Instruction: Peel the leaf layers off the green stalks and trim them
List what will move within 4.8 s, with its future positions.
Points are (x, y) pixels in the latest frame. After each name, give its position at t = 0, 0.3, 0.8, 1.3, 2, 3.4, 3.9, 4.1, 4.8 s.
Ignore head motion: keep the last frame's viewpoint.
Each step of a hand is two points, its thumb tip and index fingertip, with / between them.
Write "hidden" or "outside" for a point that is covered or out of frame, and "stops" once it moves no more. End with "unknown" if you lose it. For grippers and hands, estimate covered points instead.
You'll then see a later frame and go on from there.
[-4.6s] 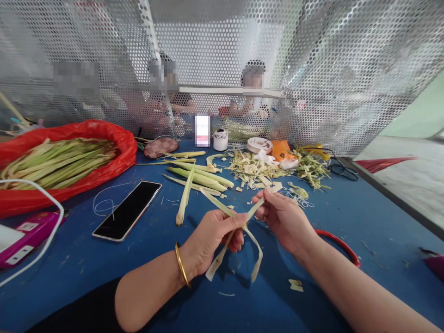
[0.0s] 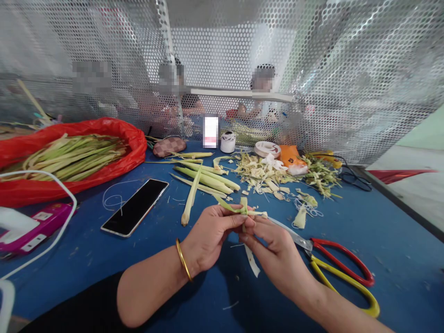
pale green stalk with split, folded leaf strips: (243, 212) (245, 209) (243, 214) (245, 212) (246, 216) (246, 217) (250, 221) (256, 216) (254, 220)
left hand: (255, 217)/(255, 216) (247, 208)/(253, 209) (251, 212)/(248, 213) (254, 211)/(251, 217) (251, 212)/(251, 217) (252, 216)/(254, 216) (245, 210)/(244, 204) (237, 198)/(237, 194) (257, 222)/(260, 224)
right hand: (241, 230)/(245, 247) (257, 223)/(263, 239) (249, 226)/(254, 245) (252, 213)/(246, 216) (253, 209)/(246, 219) (255, 217)/(244, 211) (255, 211)/(251, 215) (260, 206)/(258, 215) (256, 215)/(253, 221)

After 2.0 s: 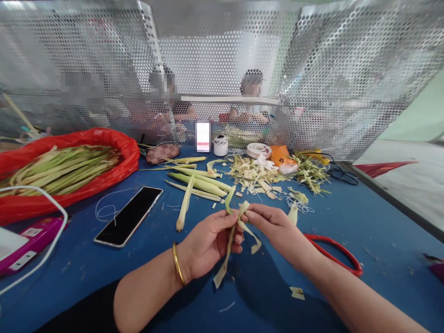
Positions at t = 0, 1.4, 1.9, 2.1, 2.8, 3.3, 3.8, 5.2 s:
pale green stalk with split, folded leaf strips: (238, 217) (238, 218) (242, 222) (247, 217) (245, 221) (244, 236) (227, 220) (241, 222)
left hand: (242, 213)/(243, 218) (244, 217)/(247, 217) (236, 212)/(235, 206) (228, 200)/(228, 197) (248, 223)/(252, 224) (257, 234)/(247, 251) (232, 202)/(237, 208) (244, 218)/(245, 224)
right hand: (244, 210)/(238, 220) (247, 218)/(236, 213) (247, 212)/(243, 216) (251, 207)/(250, 215) (246, 216)/(244, 222) (241, 227)/(248, 234) (237, 249)/(225, 248) (243, 213)/(248, 221)

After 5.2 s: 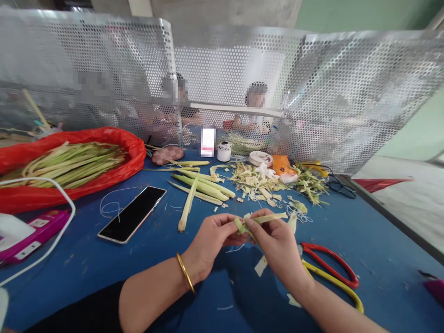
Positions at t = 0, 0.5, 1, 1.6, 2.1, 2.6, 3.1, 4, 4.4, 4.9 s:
pale green stalk with split, folded leaf strips: (243, 226) (243, 221) (228, 210) (245, 228) (244, 227) (240, 220) (241, 222) (241, 223) (244, 228) (243, 229)
left hand: (246, 222)/(247, 228) (249, 224)/(248, 222) (231, 209)/(228, 209) (249, 236)/(251, 232) (254, 237)/(253, 234) (247, 222)/(246, 221) (249, 224)/(246, 223) (243, 228)/(244, 225) (244, 231)/(247, 228) (244, 234)/(244, 240)
right hand: (246, 216)/(250, 225) (245, 218)/(249, 229) (233, 233)/(238, 234) (257, 221)/(251, 226) (250, 220)/(255, 231) (247, 213)/(249, 222) (268, 220)/(253, 220) (257, 233)/(266, 242) (249, 236)/(255, 246) (247, 225)/(247, 223)

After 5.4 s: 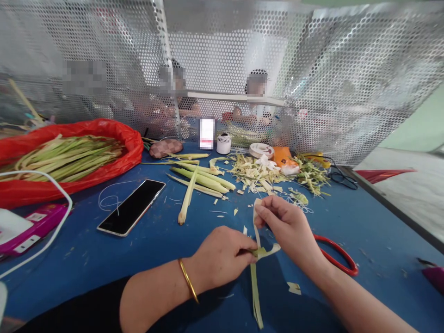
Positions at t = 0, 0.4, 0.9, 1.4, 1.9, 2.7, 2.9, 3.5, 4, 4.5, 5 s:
pale green stalk with split, folded leaf strips: (258, 253) (254, 239) (247, 232) (249, 232) (238, 204) (236, 204) (240, 207) (237, 210) (235, 208) (247, 225) (248, 226)
left hand: (251, 258)/(245, 267) (260, 247)/(258, 249) (255, 218)/(256, 235) (260, 228)/(251, 242) (245, 209)/(247, 209) (242, 205)/(243, 207) (246, 210)/(245, 210) (245, 211)/(242, 208) (240, 204)/(240, 205) (252, 217)/(253, 235) (258, 223)/(253, 234)
right hand: (256, 203)/(260, 218) (257, 205)/(254, 197) (244, 213)/(254, 227) (251, 206)/(260, 221) (246, 218)/(242, 218) (232, 233)/(242, 245) (252, 205)/(253, 211) (252, 209)/(257, 222) (258, 203)/(262, 212) (248, 212)/(249, 221) (247, 210)/(253, 225)

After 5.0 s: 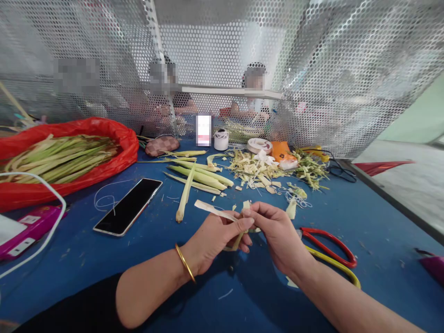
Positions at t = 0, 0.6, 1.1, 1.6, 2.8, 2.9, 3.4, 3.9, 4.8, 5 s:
pale green stalk with split, folded leaf strips: (246, 223) (249, 221) (252, 246) (256, 256) (236, 207) (236, 207) (236, 206) (240, 218) (244, 224) (246, 228)
left hand: (256, 219)/(251, 230) (256, 220)/(252, 229) (263, 230)/(265, 256) (272, 253)/(268, 272) (245, 207)/(247, 198) (244, 206)/(247, 198) (244, 209)/(244, 205) (251, 214)/(239, 217) (254, 218)/(246, 230) (255, 226)/(249, 233)
right hand: (244, 207)/(250, 222) (249, 204)/(257, 218) (240, 217)/(249, 229) (240, 216)/(247, 228) (235, 233)/(246, 246) (235, 233)/(245, 247) (251, 213)/(250, 205) (248, 225)/(258, 242) (244, 209)/(250, 221) (247, 210)/(255, 222)

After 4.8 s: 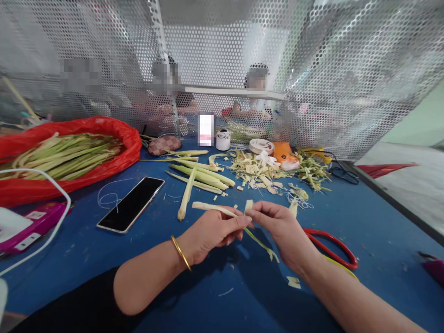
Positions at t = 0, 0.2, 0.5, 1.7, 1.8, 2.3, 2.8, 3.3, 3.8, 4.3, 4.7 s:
pale green stalk with split, folded leaf strips: (245, 223) (247, 227) (249, 231) (257, 247) (258, 249) (247, 222) (245, 223) (246, 220) (243, 213) stops
left hand: (255, 218)/(247, 229) (256, 225)/(250, 232) (258, 231)/(253, 238) (261, 245)/(251, 267) (263, 247)/(252, 271) (249, 211)/(256, 223) (253, 214)/(247, 218) (253, 213)/(246, 223) (247, 206)/(247, 213) (246, 207)/(253, 211) (247, 208)/(249, 211)
right hand: (246, 209)/(251, 221) (248, 209)/(256, 222) (249, 209)/(259, 222) (243, 217)/(249, 223) (243, 217)/(248, 225) (264, 194)/(263, 210) (246, 227)/(257, 244) (250, 227)/(263, 243) (250, 210)/(249, 216) (255, 208)/(257, 206) (250, 212)/(249, 219)

